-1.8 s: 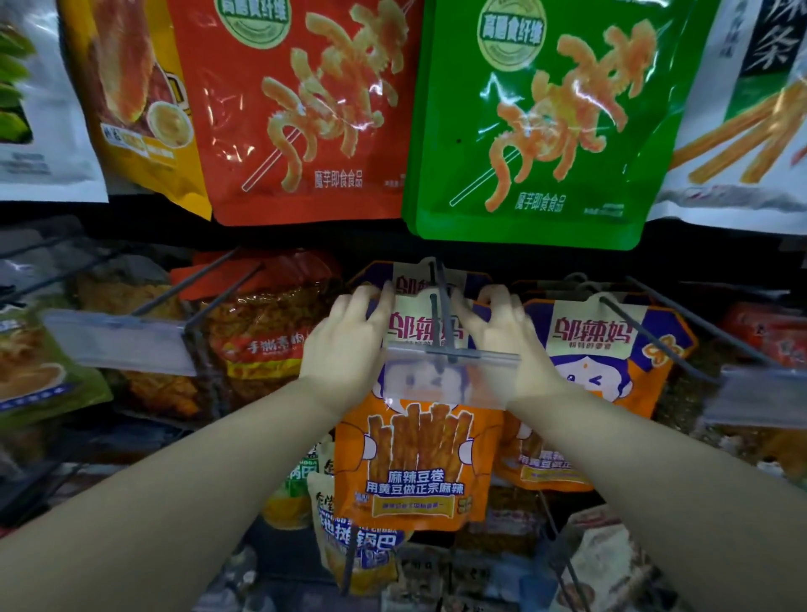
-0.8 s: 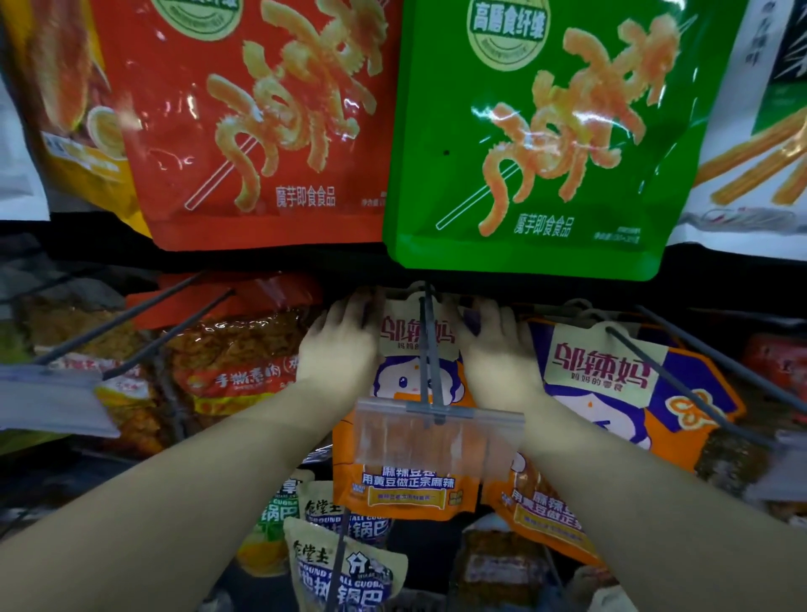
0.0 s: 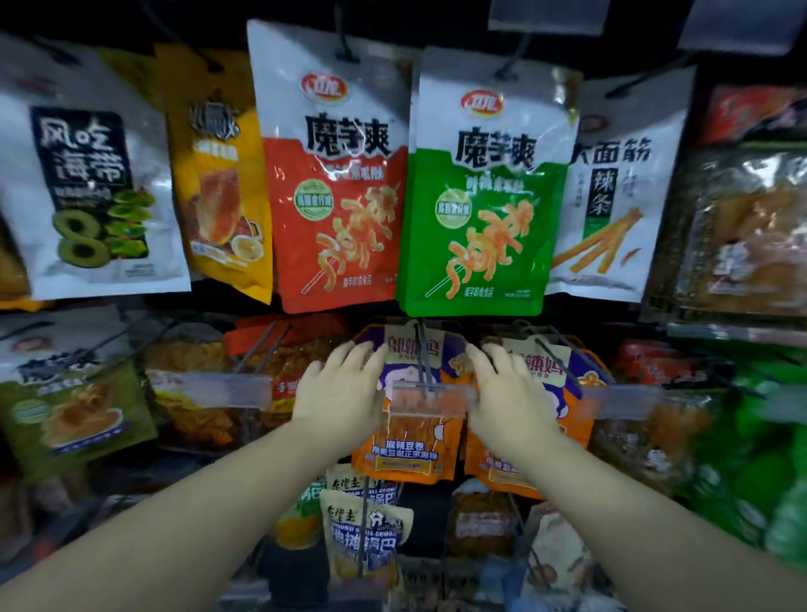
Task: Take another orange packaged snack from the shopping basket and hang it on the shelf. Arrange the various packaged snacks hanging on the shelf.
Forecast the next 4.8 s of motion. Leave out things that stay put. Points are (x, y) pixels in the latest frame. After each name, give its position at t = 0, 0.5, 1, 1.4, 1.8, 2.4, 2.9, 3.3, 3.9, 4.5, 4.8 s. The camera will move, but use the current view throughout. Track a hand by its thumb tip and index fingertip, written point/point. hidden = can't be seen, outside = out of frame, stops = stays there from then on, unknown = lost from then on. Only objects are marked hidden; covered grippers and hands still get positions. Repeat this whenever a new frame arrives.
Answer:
white spicy strip pouch: (615, 187) (615, 187) (615, 187) (593, 222) (578, 233) (563, 229) (568, 224) (583, 209) (605, 196) stops
green konjac snack pouch: (485, 187) (485, 187) (485, 187) (485, 187) (485, 187) (485, 187) (485, 187) (481, 200) (496, 212) (480, 217) (474, 213)
left hand: (385, 382)/(384, 332) (391, 350)/(388, 288) (625, 212)/(617, 138) (634, 172)/(638, 112) (625, 156)/(617, 108) (593, 158)/(581, 148) (587, 161)/(586, 135) (588, 173)/(589, 136) (508, 150)/(485, 69) (485, 161)/(455, 129) (481, 160)/(447, 140)
right hand: (470, 386)/(469, 335) (554, 388)/(554, 321) (690, 227)/(679, 174) (651, 194)/(662, 153) (631, 209)/(631, 156) (612, 167)/(602, 155) (619, 173)/(605, 147) (613, 210)/(610, 174) (524, 142)/(531, 79) (500, 159)/(508, 133) (494, 163)/(503, 149)

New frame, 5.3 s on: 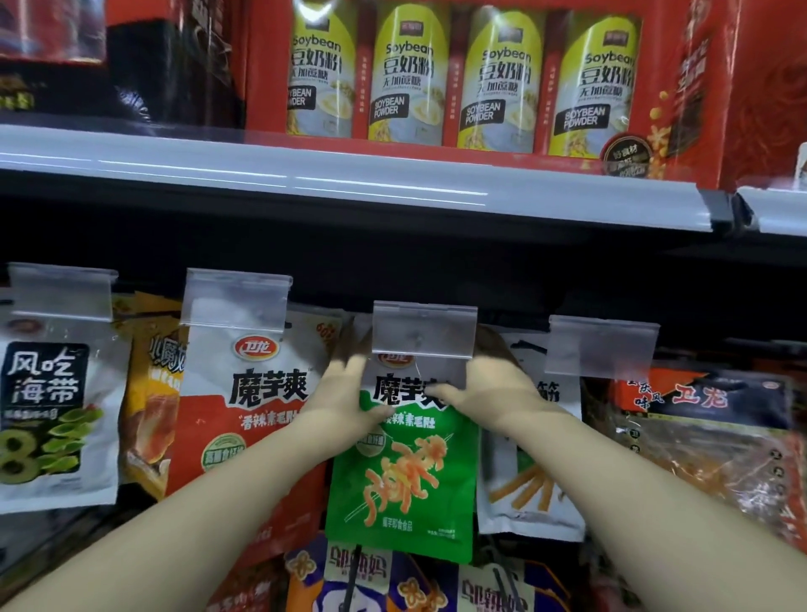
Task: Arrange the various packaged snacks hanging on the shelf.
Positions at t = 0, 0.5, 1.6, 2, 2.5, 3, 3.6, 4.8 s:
green konjac snack pouch: (406, 444) (405, 438) (436, 431) stops
red konjac snack pouch: (246, 416) (246, 416) (268, 427) (271, 435) (288, 428) (292, 422) (279, 419) (318, 413)
left hand: (398, 405)/(368, 351) (362, 426)/(365, 363) (301, 428)/(268, 325) (288, 406)/(279, 331) (295, 403)/(289, 343) (290, 407)/(282, 328) (261, 424)/(250, 336) (82, 440)/(103, 368)
right hand: (421, 383)/(446, 365) (428, 386)/(460, 377) (355, 426)/(354, 372) (298, 378)/(307, 332) (284, 380)/(303, 354) (277, 390)/(301, 356) (262, 432)/(273, 365) (134, 394)/(153, 336)

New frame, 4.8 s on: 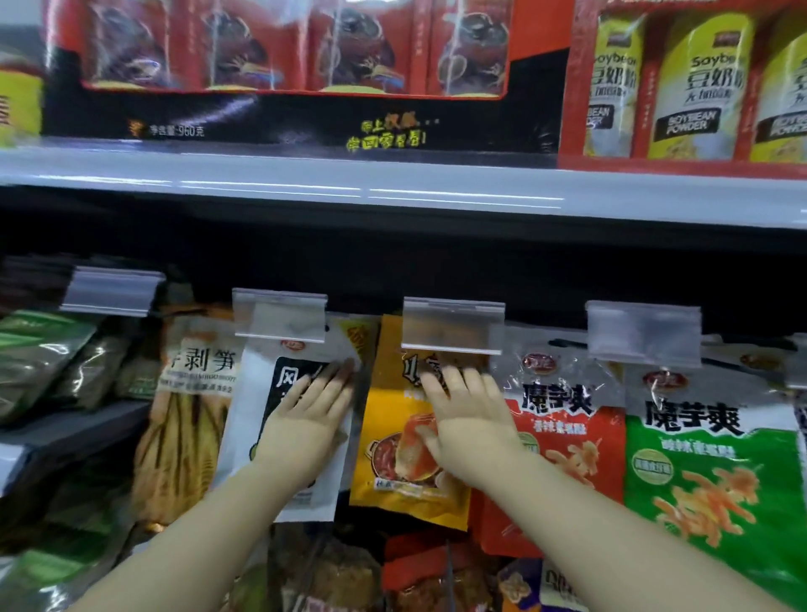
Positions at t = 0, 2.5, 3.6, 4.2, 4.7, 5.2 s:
yellow snack pouch: (414, 423) (422, 424) (409, 421) (423, 408) stops
white seaweed snack pouch: (288, 414) (303, 412) (321, 415) (295, 421) (306, 412) (306, 415)
left hand: (334, 458)/(345, 388) (442, 402)/(383, 404) (330, 439)/(298, 387) (318, 416)/(290, 338) (329, 411)/(305, 326) (319, 411)/(296, 332)
right hand: (415, 417)/(419, 359) (488, 398)/(488, 357) (414, 463)/(412, 402) (321, 403)/(338, 343) (309, 402)/(339, 353) (314, 401)/(338, 356)

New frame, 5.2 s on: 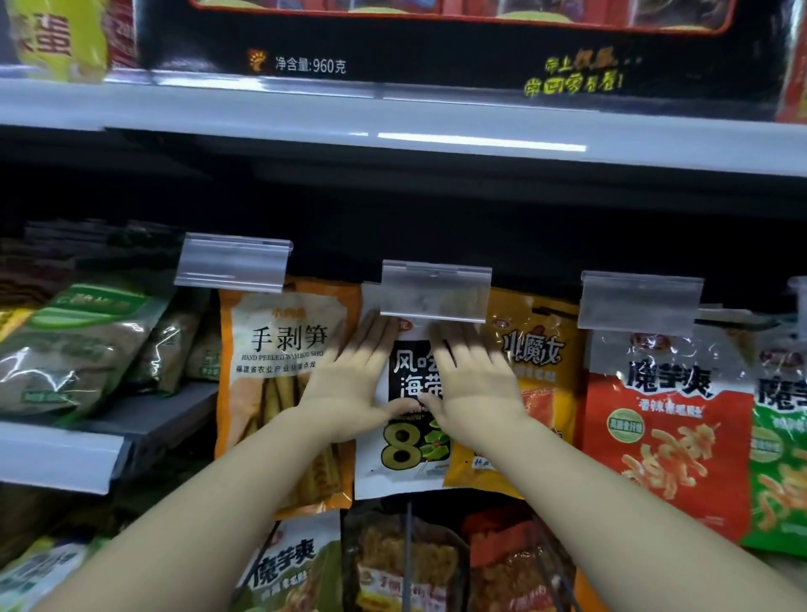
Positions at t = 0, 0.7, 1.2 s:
left hand: (422, 393)/(392, 309) (338, 413)/(324, 346) (336, 415)/(321, 347)
right hand: (416, 383)/(432, 334) (387, 415)/(387, 348) (394, 437)/(400, 367)

